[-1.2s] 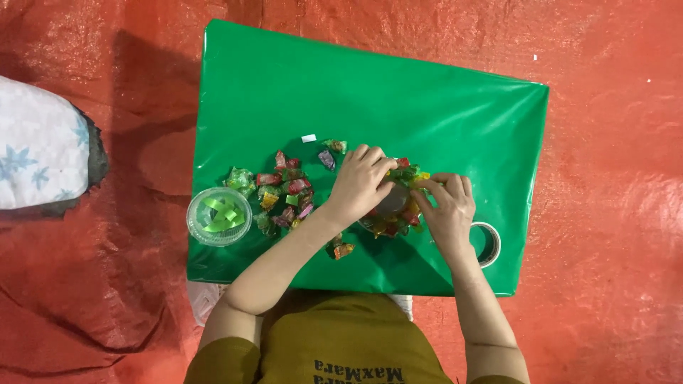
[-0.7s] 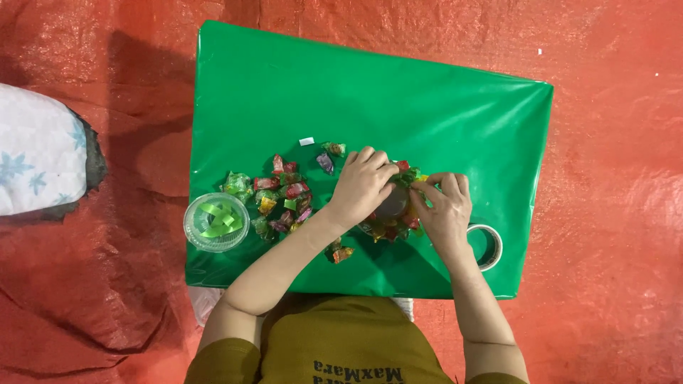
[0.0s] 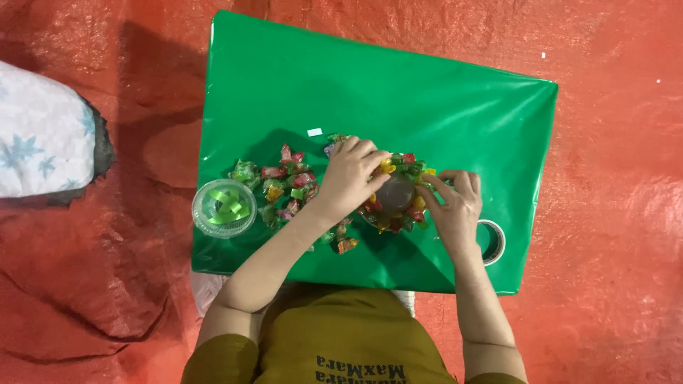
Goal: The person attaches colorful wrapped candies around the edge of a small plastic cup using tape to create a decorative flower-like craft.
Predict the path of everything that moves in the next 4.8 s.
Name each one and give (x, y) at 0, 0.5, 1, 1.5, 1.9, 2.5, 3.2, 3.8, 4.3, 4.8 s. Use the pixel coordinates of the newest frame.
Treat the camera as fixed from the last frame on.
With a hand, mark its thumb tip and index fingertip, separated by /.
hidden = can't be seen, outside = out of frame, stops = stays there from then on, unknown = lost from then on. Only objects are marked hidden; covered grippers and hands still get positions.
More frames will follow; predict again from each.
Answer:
green wrapped candy: hidden (322, 238) (325, 237) (349, 248) (350, 264) (357, 275) (363, 263) (364, 270) (374, 269) (449, 229)
left hand: (386, 178)/(386, 158) (319, 212)/(317, 201) (308, 254)/(304, 233) (345, 254)/(349, 241) (341, 270)/(348, 256) (354, 274)/(356, 275) (355, 253)/(366, 258) (367, 275)/(366, 259) (375, 274)/(376, 258) (395, 202)/(400, 191)
right hand: (418, 186)/(426, 178) (370, 252)/(365, 248) (333, 244)/(335, 235) (348, 264)/(362, 244) (361, 255)/(360, 251) (366, 267)/(365, 263) (378, 251)/(376, 251) (377, 259)/(375, 265) (379, 265)/(376, 257) (459, 233)/(461, 232)

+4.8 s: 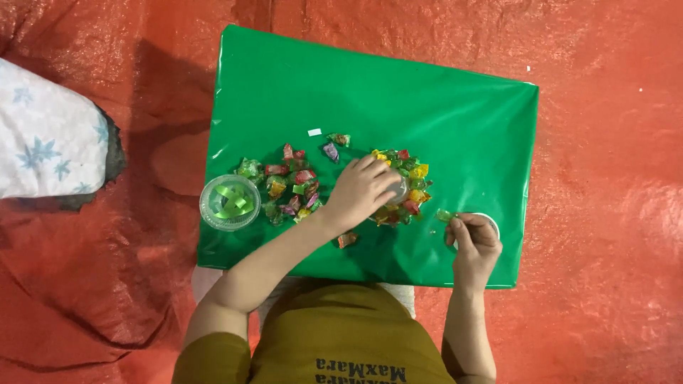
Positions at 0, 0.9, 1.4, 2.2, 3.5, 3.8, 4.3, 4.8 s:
green wrapped candy: (444, 215) (428, 187) (419, 183) hidden (409, 168) hidden hidden hidden
left hand: (392, 192)/(397, 181) (402, 169)/(408, 157) (391, 174)/(404, 155) (391, 180)/(400, 158) (390, 176)/(401, 159) (395, 166)/(412, 157) (398, 173)/(395, 166) (390, 167)/(398, 159)
right hand: (454, 220)/(456, 219) (435, 192)/(443, 191) (424, 187)/(428, 184) (408, 170)/(405, 171) (406, 175)/(406, 177) (407, 180)/(407, 183) (422, 169)/(417, 165) (420, 172)/(418, 162)

